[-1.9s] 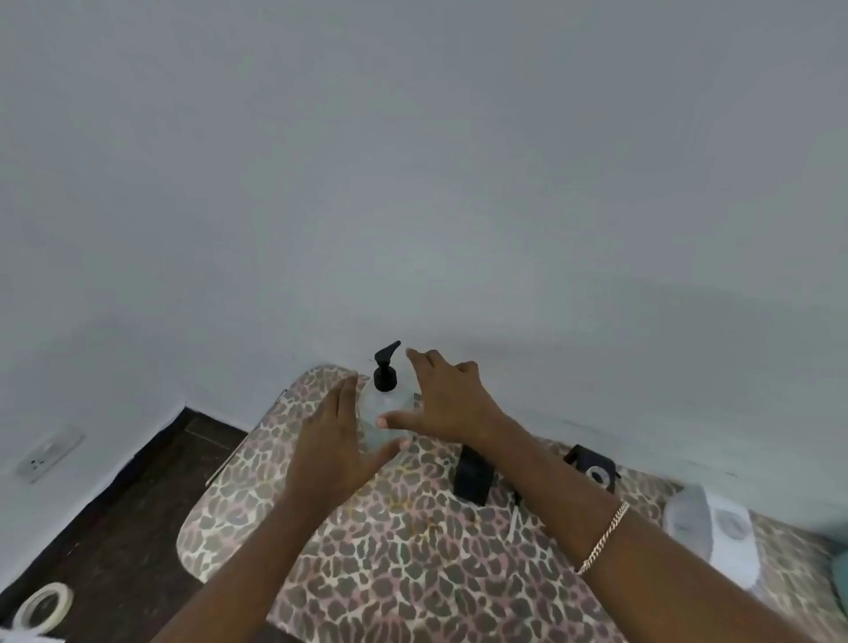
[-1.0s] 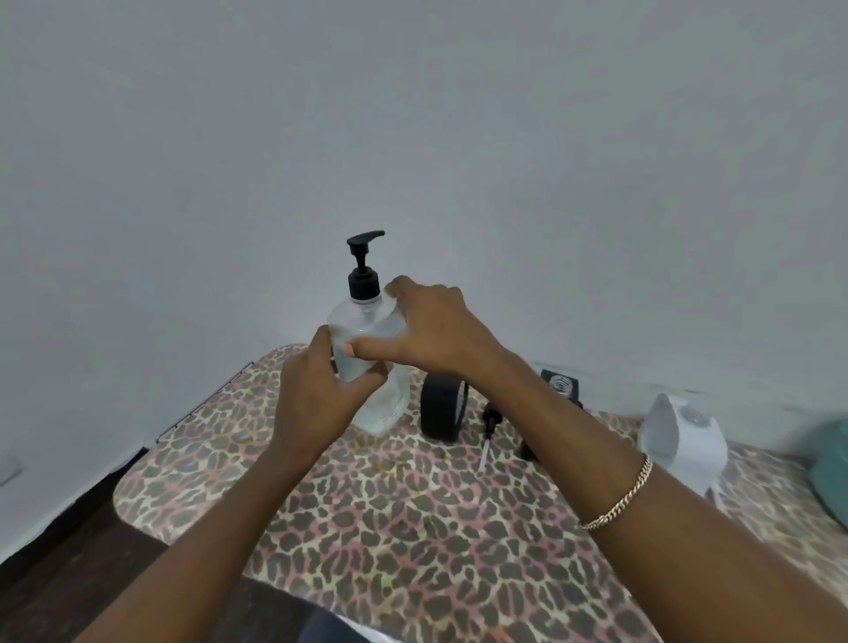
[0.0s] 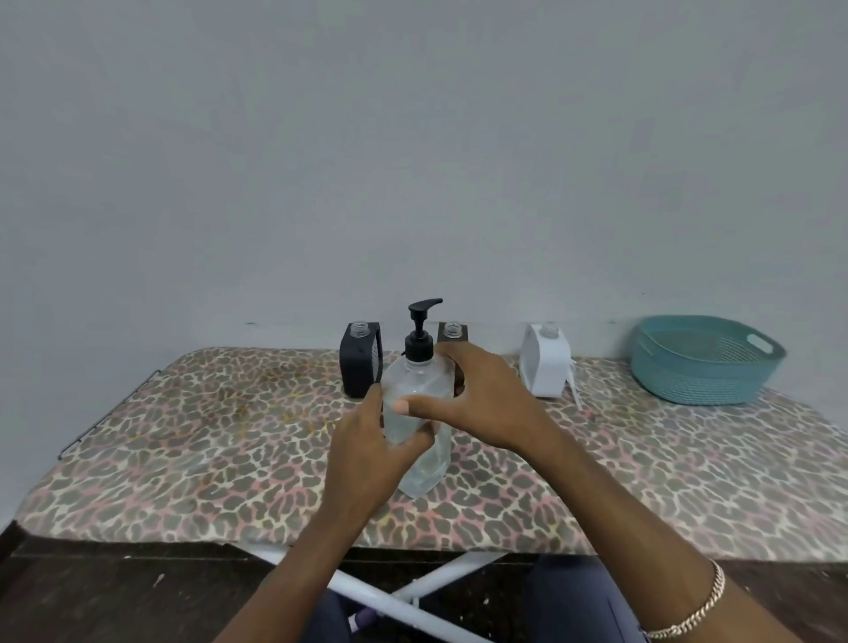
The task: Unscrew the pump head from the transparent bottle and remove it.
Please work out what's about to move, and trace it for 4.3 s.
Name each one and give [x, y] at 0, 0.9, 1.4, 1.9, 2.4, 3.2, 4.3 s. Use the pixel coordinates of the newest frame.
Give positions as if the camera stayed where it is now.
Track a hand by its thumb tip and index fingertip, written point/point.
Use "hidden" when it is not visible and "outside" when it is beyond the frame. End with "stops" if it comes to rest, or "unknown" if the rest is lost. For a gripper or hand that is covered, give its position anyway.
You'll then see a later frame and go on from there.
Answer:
right hand: [395, 399]/[418, 367] [417, 352]/[409, 328] [410, 351]/[413, 312] [413, 341]/[410, 312] [430, 332]/[421, 317] [395, 348]/[429, 333] [414, 351]/[422, 323]

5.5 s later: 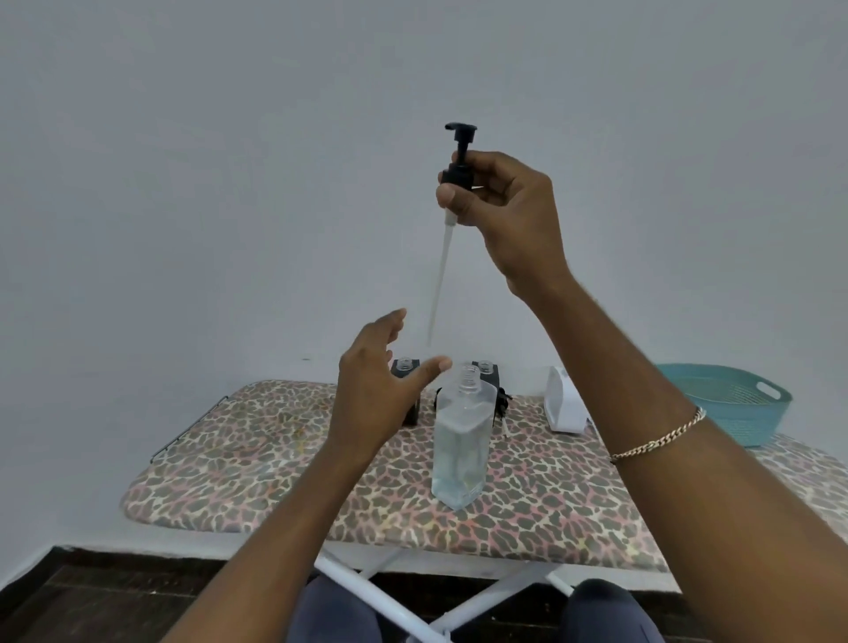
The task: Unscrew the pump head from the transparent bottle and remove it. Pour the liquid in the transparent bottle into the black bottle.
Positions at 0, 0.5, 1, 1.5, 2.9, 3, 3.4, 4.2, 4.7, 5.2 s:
transparent plastic bottle: [462, 440] [462, 440] [462, 440] [462, 440] [469, 431] [470, 430] [438, 424] [358, 416] stops
black pump head with long tube: [456, 186] [346, 305] [305, 397] [303, 412] stops
black square bottle: [408, 394] [408, 394] [408, 394] [408, 394] [408, 394] [408, 394] [408, 394] [408, 394] [406, 386] [449, 404]
left hand: [448, 360]/[400, 311] [341, 405]/[336, 397] [293, 459]/[283, 469] [292, 468]/[282, 477] [488, 456]/[455, 415] [482, 452]/[455, 415] [452, 440]/[426, 414] [376, 429]/[344, 402] [373, 430]/[341, 402] [379, 421]/[344, 396]
right hand: [445, 195]/[457, 168] [331, 304]/[344, 306] [303, 403]/[312, 401] [292, 417]/[308, 425] [464, 439]/[497, 389] [458, 447]/[487, 396] [424, 440]/[450, 392] [387, 381]/[397, 378] [383, 380]/[412, 387] [440, 409]/[457, 414]

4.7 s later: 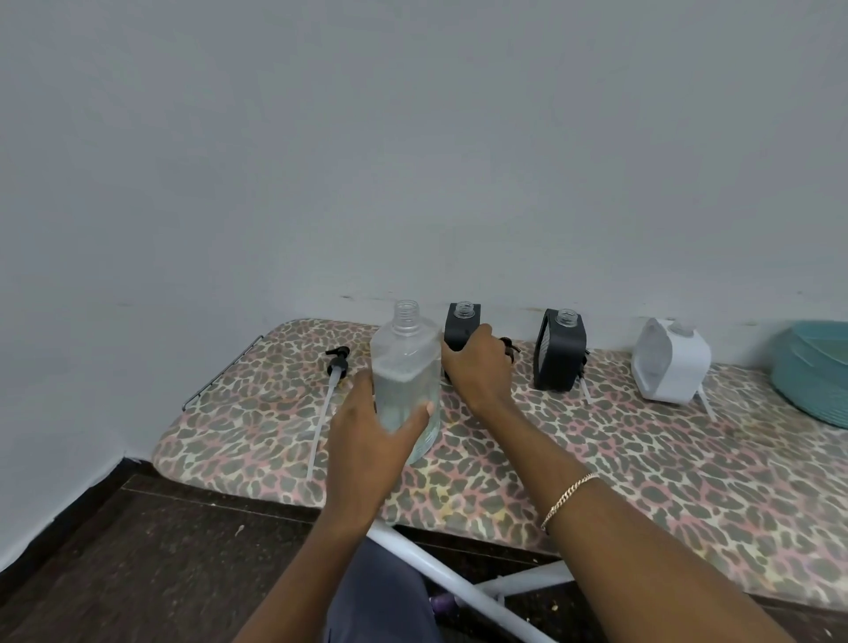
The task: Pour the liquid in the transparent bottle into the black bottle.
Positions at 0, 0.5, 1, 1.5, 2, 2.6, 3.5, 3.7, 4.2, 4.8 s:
transparent plastic bottle: [407, 382] [407, 382] [425, 378] [461, 379] [458, 381] [447, 378] stops
black square bottle: [461, 338] [522, 370] [562, 423] [566, 424] [562, 423] [562, 424] stops
left hand: [427, 400]/[387, 363] [435, 390]/[391, 355] [450, 392]/[414, 362] [475, 405]/[450, 363] [463, 413]/[465, 360] [449, 416]/[472, 354] [438, 412]/[471, 352] stops
right hand: [434, 332]/[468, 340] [513, 377]/[535, 385] [546, 432]/[571, 405] [549, 435]/[573, 408] [546, 438]/[573, 404] [546, 439]/[572, 404] [546, 441]/[566, 410] [550, 444]/[573, 407] [553, 444]/[583, 413] [556, 441]/[584, 409]

